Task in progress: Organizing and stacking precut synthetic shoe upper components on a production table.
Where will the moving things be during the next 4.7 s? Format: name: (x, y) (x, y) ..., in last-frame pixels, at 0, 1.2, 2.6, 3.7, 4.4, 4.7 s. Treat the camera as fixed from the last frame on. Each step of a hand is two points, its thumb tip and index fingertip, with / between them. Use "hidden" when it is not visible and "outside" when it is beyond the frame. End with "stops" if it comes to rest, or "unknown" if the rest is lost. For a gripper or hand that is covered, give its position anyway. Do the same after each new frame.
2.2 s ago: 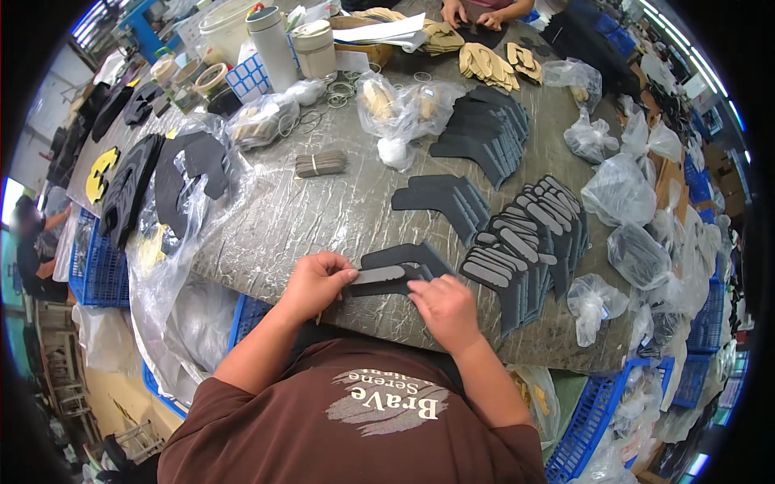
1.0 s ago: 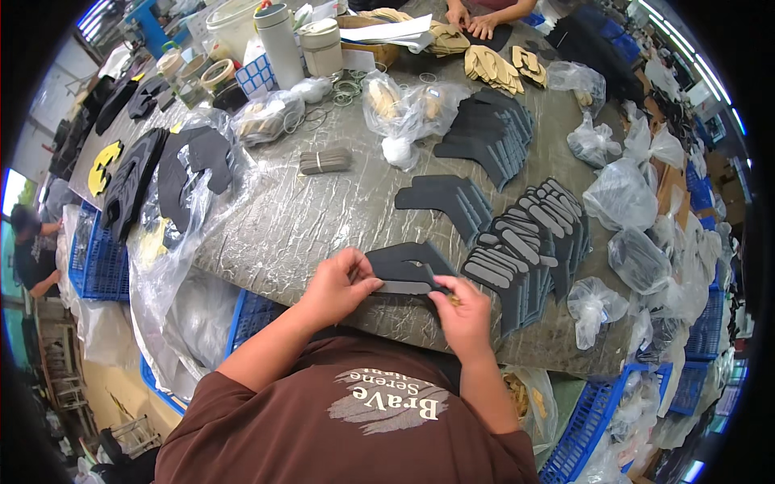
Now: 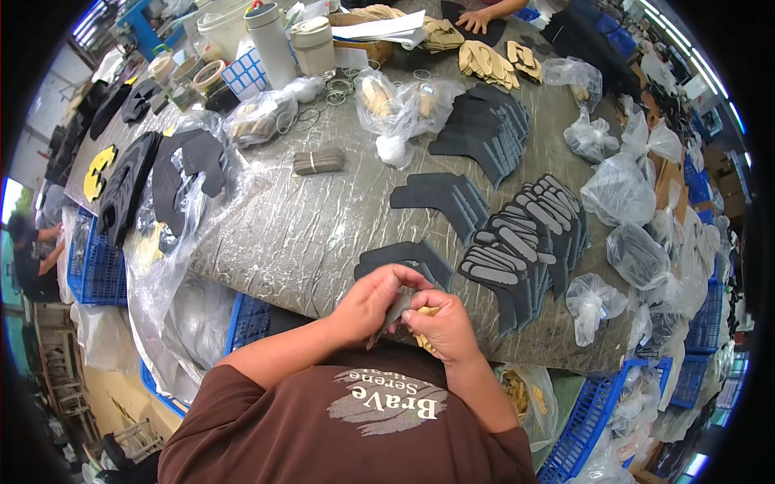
black angled shoe piece: (371, 269) (410, 275) (502, 286) stops
black angled shoe piece: (404, 250) (404, 250) (414, 273) stops
gray adhesive strip: (397, 310) (386, 270) (489, 271) (481, 280) stops
gray adhesive strip: hidden hidden hidden (399, 300) (386, 269) (387, 267)
left hand: (405, 287)/(417, 286) (364, 268)/(359, 269) (385, 295)/(393, 270) (387, 304)/(388, 296) (365, 270)/(361, 271) (365, 267)/(360, 270)
right hand: (403, 313)/(405, 316) (414, 292)/(414, 282) (506, 286)/(510, 278) (434, 291)/(431, 292) (414, 295)/(409, 284) (414, 295)/(409, 283)

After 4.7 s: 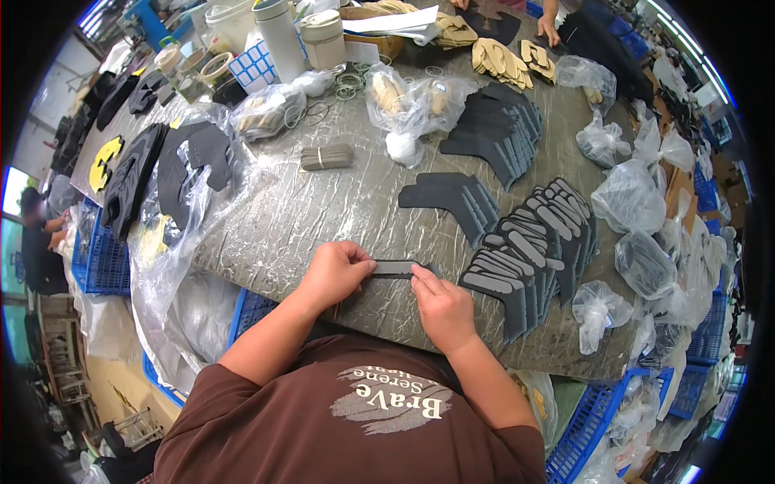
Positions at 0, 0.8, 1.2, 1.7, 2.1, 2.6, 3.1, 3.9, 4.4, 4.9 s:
black angled shoe piece: (418, 270) (471, 294) (516, 275) (510, 291) (510, 291) (510, 291) (510, 291) (510, 291) (510, 291) hidden
black angled shoe piece: (440, 200) (440, 200) (444, 240) (382, 280) (382, 280) (382, 280) (382, 280) (401, 287) (429, 287) (512, 306)
gray adhesive strip: (394, 267) (459, 281) (496, 267) (490, 272) (490, 272) (490, 272) (490, 272) (490, 272) (490, 272) hidden
gray adhesive strip: hidden hidden hidden hidden hidden (415, 329) (384, 265) (386, 277) (400, 281) (502, 287)
wad of tan backing paper: hidden hidden hidden hidden hidden (434, 335) (445, 304) (447, 302) (448, 301) hidden
left hand: (371, 266)/(366, 269) (409, 247)/(403, 233) (436, 237)/(441, 208) (428, 342)/(435, 265) (425, 359)/(438, 278) (414, 316)/(430, 283) (357, 263)/(355, 260) (363, 276)/(359, 277) (368, 281)/(364, 278) (437, 345)/(442, 285)
right hand: (420, 296)/(415, 284) (479, 301)/(484, 287) (516, 278)/(524, 270) (432, 311)/(431, 306) (402, 326)/(403, 321) (420, 315)/(417, 315) (427, 296)/(437, 289) (414, 301)/(415, 297) (431, 293)/(442, 280) (421, 322)/(423, 310)

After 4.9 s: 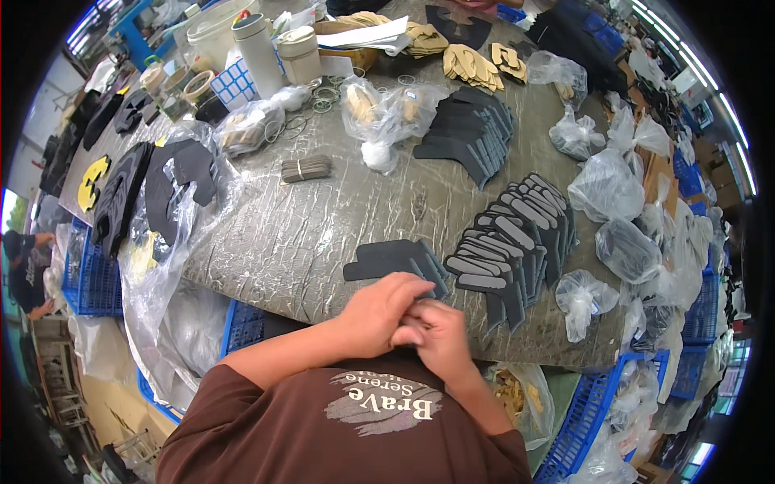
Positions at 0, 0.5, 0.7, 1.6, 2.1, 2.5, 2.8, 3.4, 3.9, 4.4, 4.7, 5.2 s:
black angled shoe piece: (383, 270) (383, 270) (383, 270) (383, 270) (383, 270) (383, 270) (383, 270) (389, 269) (404, 273) (502, 280) (492, 283) (492, 283)
gray adhesive strip: hidden hidden hidden hidden (397, 307) (368, 257) (375, 271) (375, 271) (383, 272) (480, 270) (465, 276) (465, 276)
wad of tan backing paper: hidden hidden hidden (409, 338) (413, 323) hidden hidden hidden (419, 301) hidden hidden hidden
left hand: (423, 342)/(424, 283) (421, 355)/(427, 292) (415, 350)/(421, 286) (390, 297)/(415, 282) (385, 310)/(385, 303) (341, 257)/(341, 255) (349, 271)/(348, 270) (351, 271)/(347, 271) (353, 270)/(350, 267) (380, 285)/(391, 266) (404, 319)/(409, 274) (414, 360)/(429, 287)
right hand: (407, 321)/(408, 310) (387, 324)/(383, 322) (386, 320)/(382, 320) (386, 319)/(385, 319) (414, 300)/(415, 305) (404, 286)/(409, 279) (401, 296)/(402, 291) (402, 299)/(402, 292) (407, 294)/(412, 279) (499, 284)/(506, 277) (451, 297)/(456, 290) (377, 332)/(377, 315)

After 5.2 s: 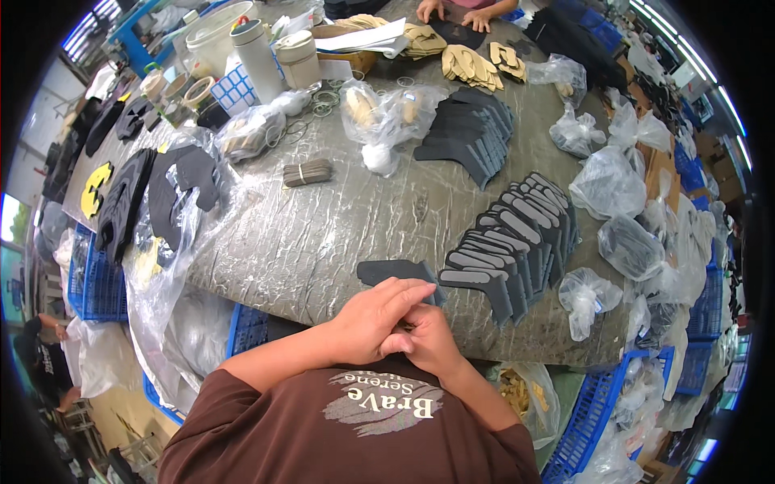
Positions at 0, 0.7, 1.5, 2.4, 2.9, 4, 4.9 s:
black angled shoe piece: (400, 271) (400, 271) (412, 290) (424, 301) (487, 290) stops
gray adhesive strip: hidden (377, 272) (392, 282) (404, 291) (458, 277) stops
gray adhesive strip: hidden hidden hidden hidden hidden (406, 343) (398, 310)
wad of tan backing paper: hidden (452, 310) hidden (442, 310) hidden (423, 351) (454, 318)
left hand: (415, 360)/(429, 288) (347, 271)/(345, 268) (367, 276)/(364, 276) (376, 283)/(372, 282) (401, 327)/(409, 302) (398, 312)/(410, 298) (377, 297)/(373, 294)
right hand: (378, 334)/(379, 317) (461, 278)/(463, 283) (411, 310)/(410, 304) (427, 304)/(432, 294) (417, 326)/(415, 319) (411, 316)/(405, 315) (464, 284)/(468, 288)

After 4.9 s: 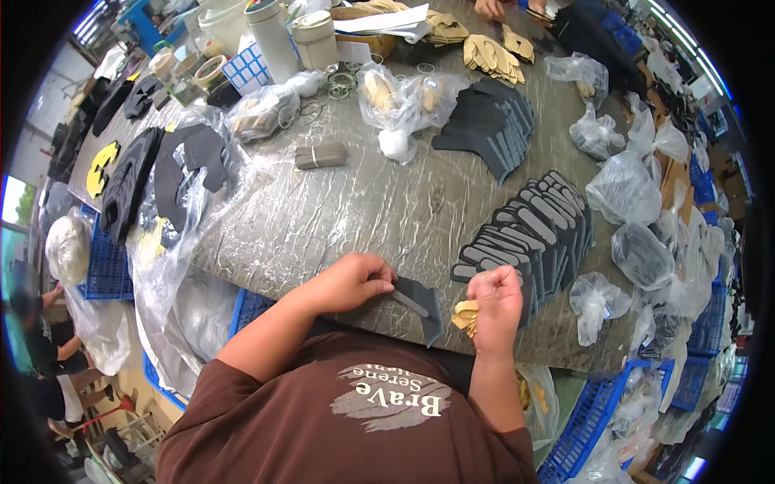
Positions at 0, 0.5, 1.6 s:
gray adhesive strip: (408, 302) (397, 286) (397, 282)
wad of tan backing paper: (465, 316) hidden (434, 314)
left hand: (387, 288)/(383, 285) (376, 277)/(372, 278) (371, 275)/(365, 271)
right hand: (477, 281)/(481, 285) (419, 315)/(415, 308) (419, 310)/(424, 301)

